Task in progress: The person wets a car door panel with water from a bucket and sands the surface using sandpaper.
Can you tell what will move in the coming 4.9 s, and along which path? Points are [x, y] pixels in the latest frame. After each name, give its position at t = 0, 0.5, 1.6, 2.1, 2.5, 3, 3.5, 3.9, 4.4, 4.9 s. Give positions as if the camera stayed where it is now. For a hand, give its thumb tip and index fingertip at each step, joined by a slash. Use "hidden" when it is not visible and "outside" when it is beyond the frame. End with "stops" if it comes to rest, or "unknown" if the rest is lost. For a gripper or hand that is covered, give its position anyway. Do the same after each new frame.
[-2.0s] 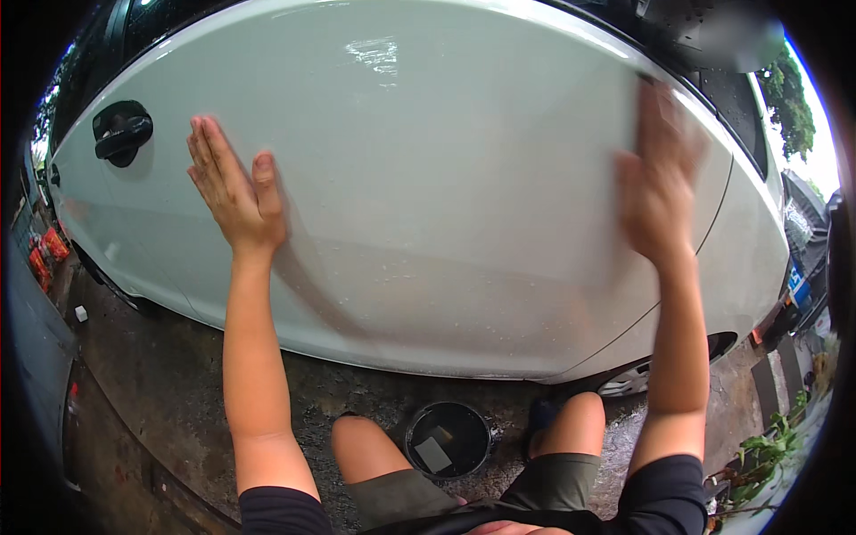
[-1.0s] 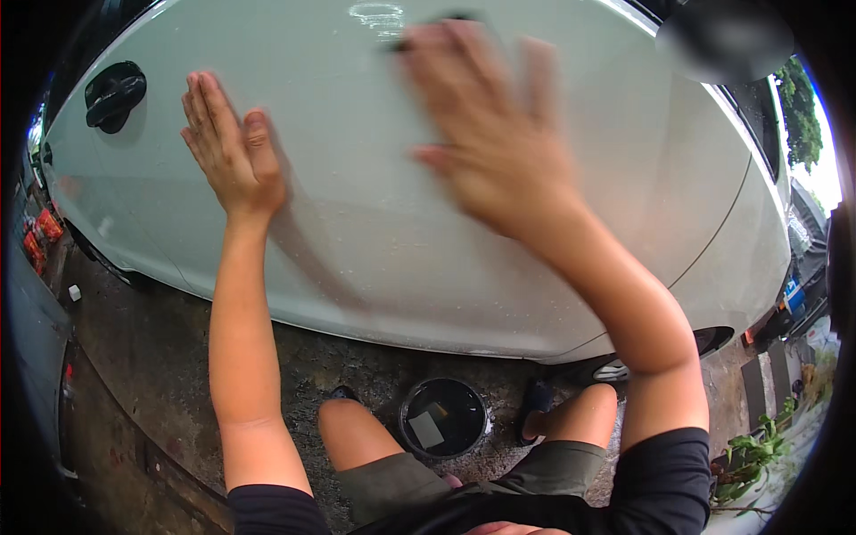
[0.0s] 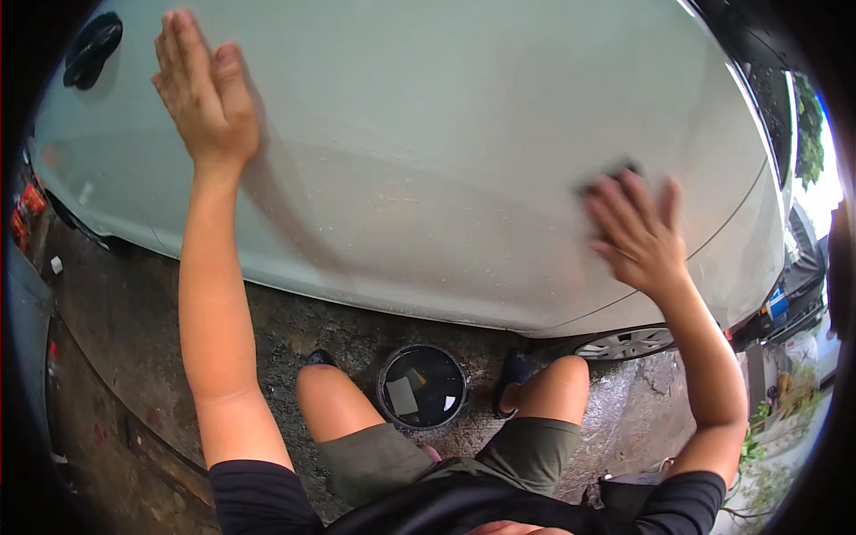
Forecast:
black sanding block with sandpaper: [615, 194] [428, 133] [435, 388] [431, 384] [432, 387] [427, 380] [427, 384] [432, 376] [762, 169] [717, 129]
left hand: [234, 45]/[191, 10] [235, 54]/[189, 15] [680, 257]/[728, 225] outside [706, 96]/[699, 0] [494, 1]/outside [417, 400]/[411, 395] [420, 390]/[408, 391] [394, 364]/[387, 355] [403, 333]/[397, 319]
right hand: [592, 244]/[584, 191] [457, 208]/[405, 153] [444, 395]/[438, 387] [435, 401]/[432, 387] [435, 401]/[433, 390] [421, 404]/[417, 384] [421, 390]/[421, 383] [433, 380]/[430, 368] [716, 166]/[759, 147] [678, 152]/[708, 101]

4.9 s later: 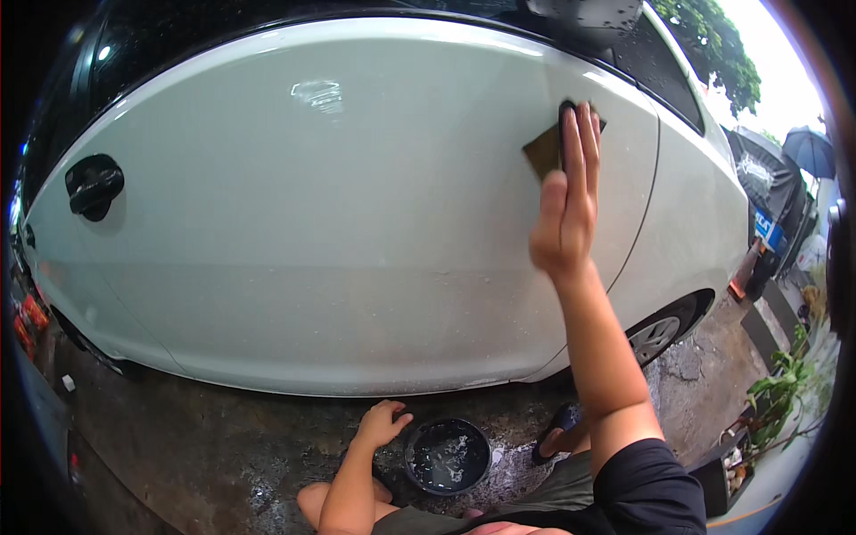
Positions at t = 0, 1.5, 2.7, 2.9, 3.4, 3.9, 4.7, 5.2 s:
black sanding block with sandpaper: [566, 139] [444, 409] [614, 126] [625, 131] [632, 131] [602, 109] [409, 72] [503, 100]
left hand: [411, 412]/[403, 402] [425, 407]/[425, 401] [412, 408]/[412, 408] [414, 410]/[413, 410] [422, 420]/[416, 417] [432, 419]/[425, 411] stops
right hand: [539, 179]/[552, 120] [453, 403]/[447, 395] [601, 136]/[622, 104] [605, 142]/[626, 110] [620, 148]/[640, 114] [577, 132]/[604, 94] [397, 103]/[426, 38] [497, 130]/[511, 64]

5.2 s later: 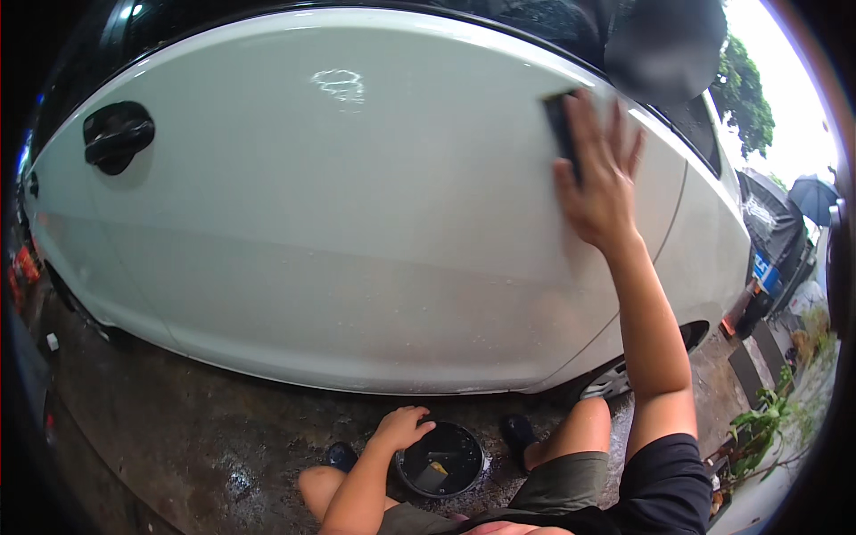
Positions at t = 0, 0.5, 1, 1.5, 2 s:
black sanding block with sandpaper: [566, 128] [433, 80] [377, 82] [655, 179] [652, 180]
left hand: [434, 423]/[426, 410] [430, 407]/[421, 397] [419, 401]/[412, 395] [341, 234]/[321, 201] [538, 136]/[531, 67]
right hand: [556, 154]/[577, 98] [442, 118]/[431, 53] [381, 123]/[362, 55] [645, 202]/[657, 155] [636, 192]/[651, 155]

